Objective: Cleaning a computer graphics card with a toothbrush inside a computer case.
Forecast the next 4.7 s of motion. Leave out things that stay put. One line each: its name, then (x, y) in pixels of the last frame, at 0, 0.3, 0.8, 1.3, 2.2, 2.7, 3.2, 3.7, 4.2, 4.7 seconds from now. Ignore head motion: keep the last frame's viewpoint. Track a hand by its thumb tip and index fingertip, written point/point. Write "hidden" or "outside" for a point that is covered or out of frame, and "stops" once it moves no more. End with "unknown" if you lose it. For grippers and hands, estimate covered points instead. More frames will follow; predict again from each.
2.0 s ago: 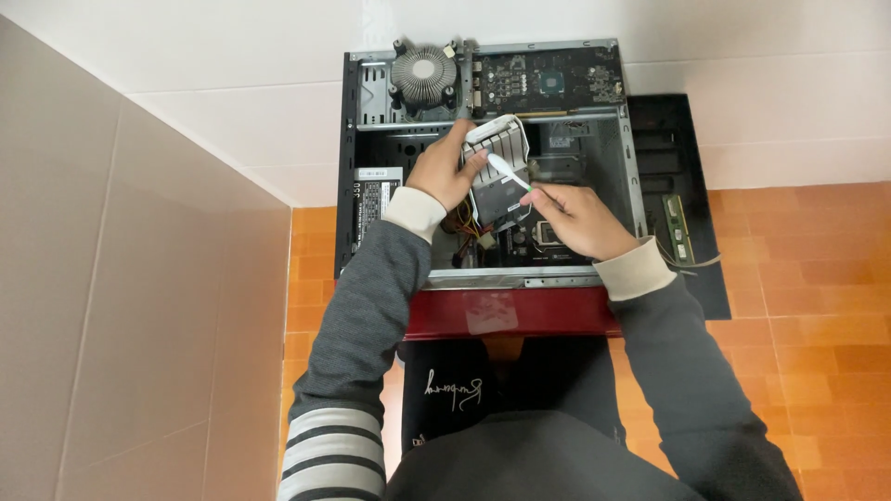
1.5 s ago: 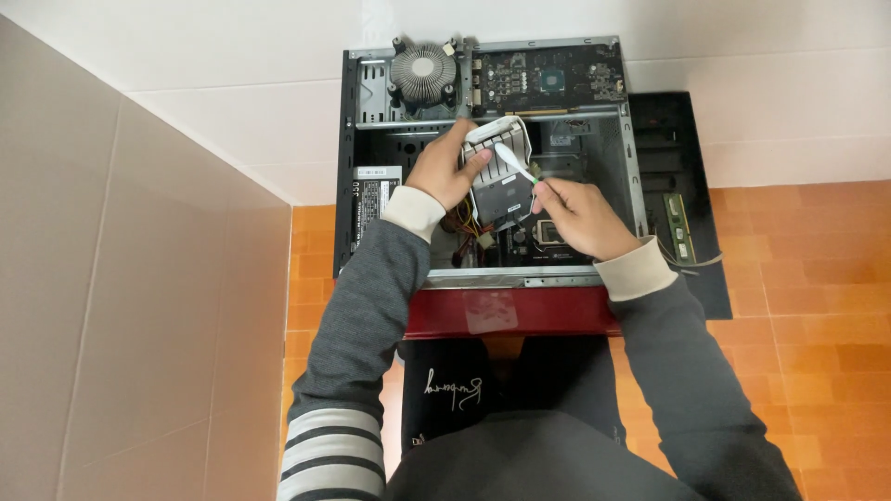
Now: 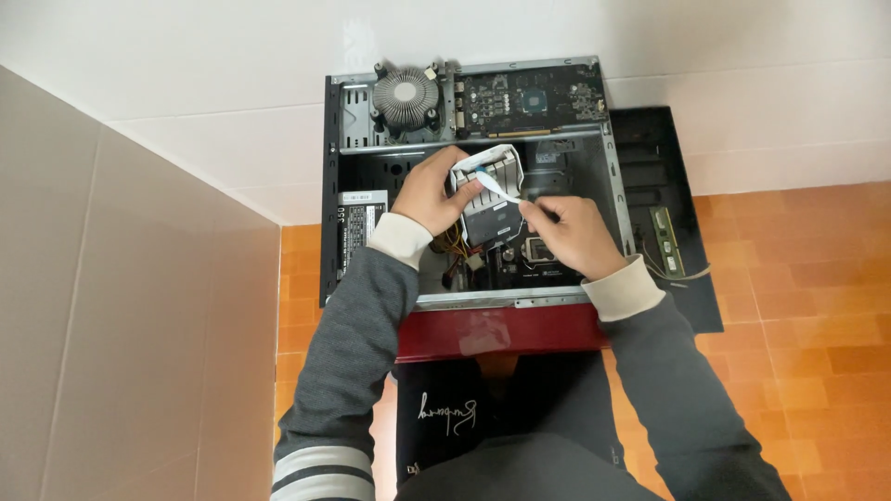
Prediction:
green and white toothbrush: (519, 202) (520, 198) (519, 198) (522, 192) (522, 191) (525, 187) (525, 188) (527, 188) (526, 188) (535, 181)
right hand: (523, 208)/(531, 236) (523, 206)/(529, 230) (524, 205)/(525, 225) (525, 201)/(525, 222) (525, 200)/(524, 218) (526, 195)/(531, 219) (527, 199)/(533, 223) (530, 198)/(531, 219) (529, 198)/(535, 221) (540, 190)/(539, 207)

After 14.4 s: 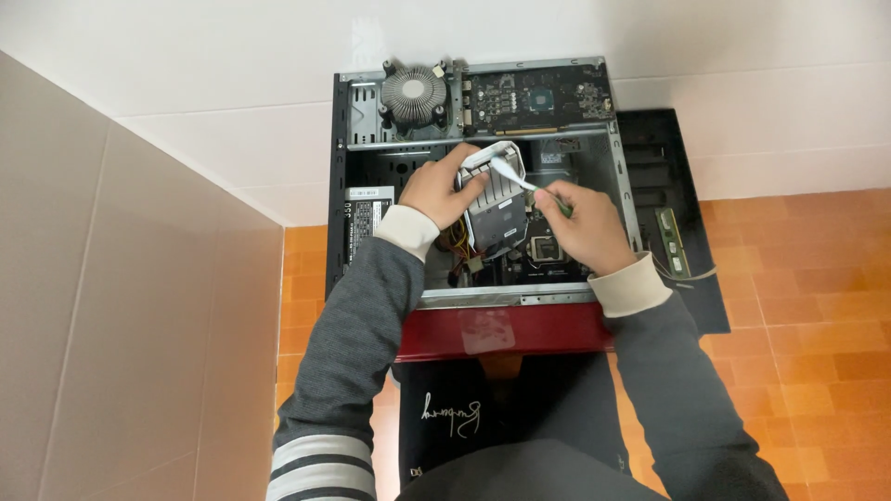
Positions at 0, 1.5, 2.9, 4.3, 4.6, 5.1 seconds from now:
right hand: (535, 198)/(537, 213) (537, 199)/(547, 221) (540, 199)/(550, 225) (544, 196)/(551, 219) (535, 201)/(541, 220) (534, 199)/(543, 224)

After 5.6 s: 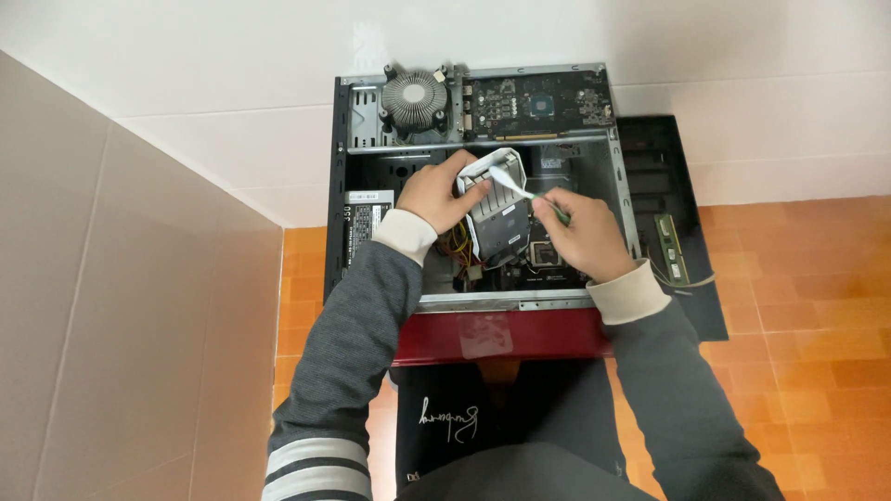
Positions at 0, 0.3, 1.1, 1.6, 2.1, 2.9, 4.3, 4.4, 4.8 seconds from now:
white dual-fan graphics card cooler: (496, 206) (494, 206) (492, 206) (492, 206) (491, 208) (491, 205) (525, 200) (530, 196) (508, 186)
green and white toothbrush: (533, 198) (533, 196) (536, 192) (537, 190) (536, 192) (532, 197) (594, 164) (602, 163) (618, 164)
left hand: (486, 190)/(477, 175) (488, 191)/(478, 173) (487, 193)/(483, 164) (487, 195)/(485, 160) (486, 193)/(486, 162) (487, 197)/(484, 163) (520, 246)/(523, 180) (524, 256)/(524, 173) (506, 240)/(499, 150)
right hand: (535, 206)/(542, 227) (536, 203)/(545, 228) (535, 197)/(547, 225) (538, 195)/(547, 223) (536, 198)/(546, 223) (532, 204)/(541, 225) (517, 228)/(569, 180) (516, 227)/(570, 181) (536, 226)/(587, 187)

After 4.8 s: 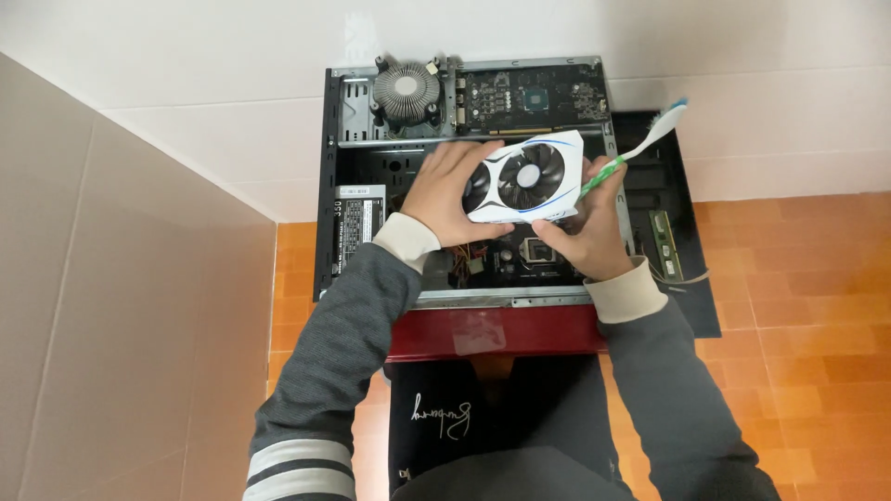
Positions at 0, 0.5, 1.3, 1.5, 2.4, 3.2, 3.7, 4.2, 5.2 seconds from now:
white dual-fan graphics card cooler: (510, 180) (486, 149) (479, 146) (480, 144) (476, 143) (475, 139) (476, 143) (479, 147) (487, 156)
green and white toothbrush: (622, 159) (554, 174) (534, 183) (538, 181) (532, 191) (545, 182) (536, 188) (533, 189) hidden
left hand: (507, 235)/(500, 143) (488, 200)/(468, 111) (473, 192)/(469, 111) (473, 191)/(469, 109) (473, 188)/(463, 108) (477, 187)/(459, 105) (476, 190)/(461, 108) (477, 194)/(468, 110) (482, 200)/(479, 116)
right hand: (537, 221)/(590, 182) (555, 183)/(548, 202) (537, 192)/(538, 213) (538, 190)/(541, 206) (537, 197)/(534, 216) (552, 188)/(548, 211) (539, 197)/(537, 214) (536, 197)/(536, 215) outside/(712, 34)

